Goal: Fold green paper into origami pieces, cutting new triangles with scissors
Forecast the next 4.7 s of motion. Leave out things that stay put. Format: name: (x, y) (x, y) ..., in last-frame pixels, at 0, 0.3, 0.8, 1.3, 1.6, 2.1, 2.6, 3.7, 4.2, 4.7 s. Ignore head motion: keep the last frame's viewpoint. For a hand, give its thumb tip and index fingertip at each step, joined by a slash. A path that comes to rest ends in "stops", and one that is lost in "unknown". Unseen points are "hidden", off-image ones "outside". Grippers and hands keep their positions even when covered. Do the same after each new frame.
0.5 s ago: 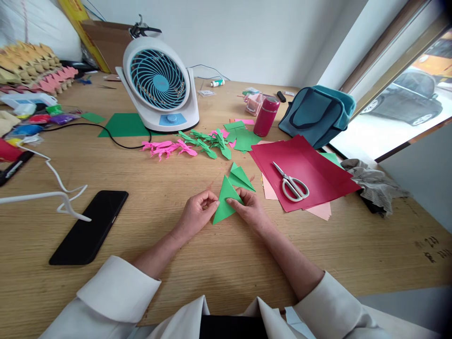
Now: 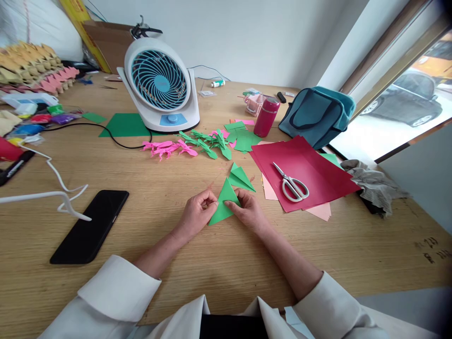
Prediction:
green paper triangle: (225, 202) (222, 205) (223, 211) (222, 212) (223, 210) (225, 205) (222, 210) (225, 209) (224, 209) (218, 196)
left hand: (218, 203)/(214, 208) (217, 202)/(213, 207) (220, 200)/(217, 204) (223, 199)/(219, 203) (223, 199)/(220, 201) (224, 202)/(218, 204) (223, 202)/(218, 204) (227, 202)/(221, 202) (226, 202)/(220, 203) (216, 191)/(209, 193)
right hand: (225, 202)/(232, 204) (225, 203)/(229, 202) (229, 205)/(223, 209) (233, 208)/(222, 213) (231, 203)/(224, 208) (225, 202)/(230, 204) (227, 206)/(226, 204) (233, 203)/(226, 203) (230, 202)/(225, 202) (221, 205)/(220, 212)

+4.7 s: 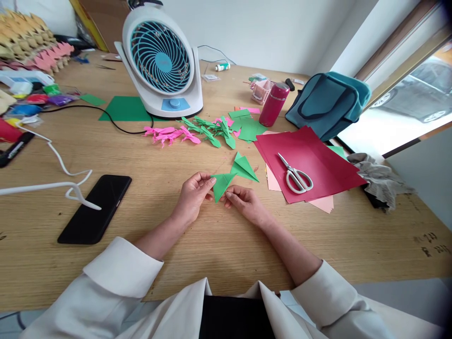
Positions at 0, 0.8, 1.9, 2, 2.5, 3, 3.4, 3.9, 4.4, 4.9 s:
green paper triangle: (222, 184) (223, 181) (213, 180) (214, 179) (219, 179) (219, 180) (219, 180) (219, 182) (216, 185) (213, 185)
left hand: (220, 179)/(212, 181) (221, 181)/(213, 180) (228, 190)/(221, 192) (229, 190)/(222, 193) (224, 186)/(225, 189) (226, 187)/(227, 190) (227, 188)/(229, 190) (230, 190)/(230, 192) (228, 189)/(222, 184) (228, 190)/(225, 181)
right hand: (225, 193)/(223, 200) (220, 199)/(226, 208) (226, 191)/(230, 193) (228, 189)/(231, 193) (234, 184)/(237, 188) (235, 184)/(234, 188) (235, 183)/(232, 178) (233, 185)/(231, 179) (232, 186)/(232, 180) (232, 185)/(236, 188)

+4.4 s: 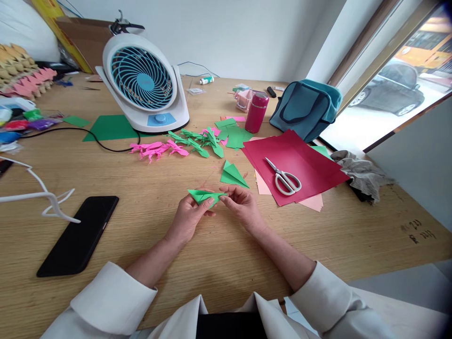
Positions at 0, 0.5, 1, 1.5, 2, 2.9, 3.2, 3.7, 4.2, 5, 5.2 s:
left hand: (216, 199)/(211, 194) (216, 200)/(214, 192) (215, 200)/(211, 194) (216, 200)/(211, 195) (216, 201)/(210, 196) (217, 200)/(211, 196) (218, 200)/(211, 196) (218, 201)/(211, 197) (220, 202)/(216, 206) (219, 201)/(215, 199) (218, 201)/(214, 202)
right hand: (220, 197)/(221, 190) (220, 195)/(225, 197) (220, 197)/(224, 199) (219, 199)/(224, 199) (219, 198)/(223, 200) (218, 198)/(222, 202) (219, 199)/(223, 202) (218, 198)/(223, 203) (218, 198)/(223, 203) (224, 192)/(226, 198) (222, 194)/(225, 199)

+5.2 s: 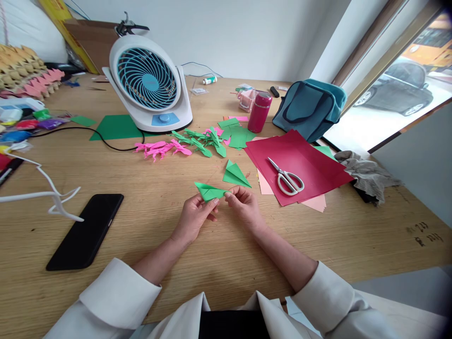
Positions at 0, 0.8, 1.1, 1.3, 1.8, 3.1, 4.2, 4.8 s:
green paper triangle: (209, 192) (216, 190) (217, 188) (216, 190) (216, 190) (220, 190) stops
right hand: (225, 193)/(228, 198) (224, 193)/(229, 200) (225, 192)/(229, 199) (224, 193)/(229, 200) (222, 194)/(228, 202) (220, 198)/(227, 200) (217, 201)/(224, 202) (215, 199)/(226, 205)

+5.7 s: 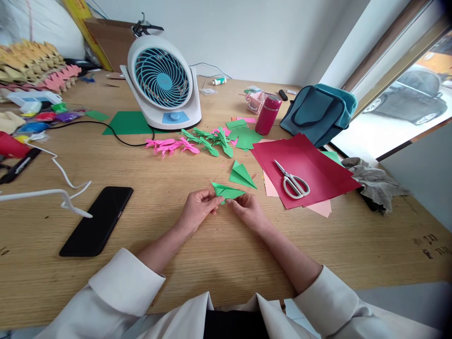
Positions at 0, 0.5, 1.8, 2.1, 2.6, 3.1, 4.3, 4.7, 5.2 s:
green paper triangle: (227, 192) (227, 193) (230, 195) (230, 195) (230, 195) (230, 195) (229, 194) (228, 194) (226, 205)
left hand: (228, 199)/(217, 206) (227, 198)/(217, 205) (226, 196)/(216, 203) (224, 195)/(215, 202) (219, 191)/(211, 196) (218, 188)/(214, 198) (213, 188)/(210, 195) (227, 200)/(220, 204) (226, 207)/(222, 208)

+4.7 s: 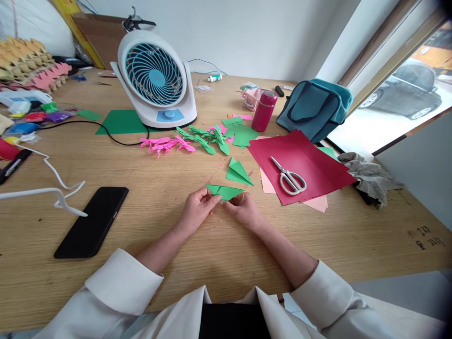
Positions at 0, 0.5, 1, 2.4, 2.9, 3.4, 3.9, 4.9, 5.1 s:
green paper triangle: (224, 192) (222, 203) (223, 207) (225, 197) (219, 185) (218, 182) (202, 173) stops
left hand: (223, 198)/(217, 201) (222, 205)/(219, 206) (220, 199)/(213, 207) (218, 193)/(216, 198) (212, 187)/(208, 193) (215, 188)/(209, 194) (201, 183)/(196, 182) (209, 189)/(210, 180) (204, 185)/(206, 180)
right hand: (217, 203)/(229, 209) (223, 195)/(227, 198) (220, 199)/(227, 204) (226, 192)/(232, 200) (219, 198)/(228, 207) (221, 196)/(229, 207) (233, 187)/(236, 193) (243, 182)/(239, 178) (244, 182)/(239, 178)

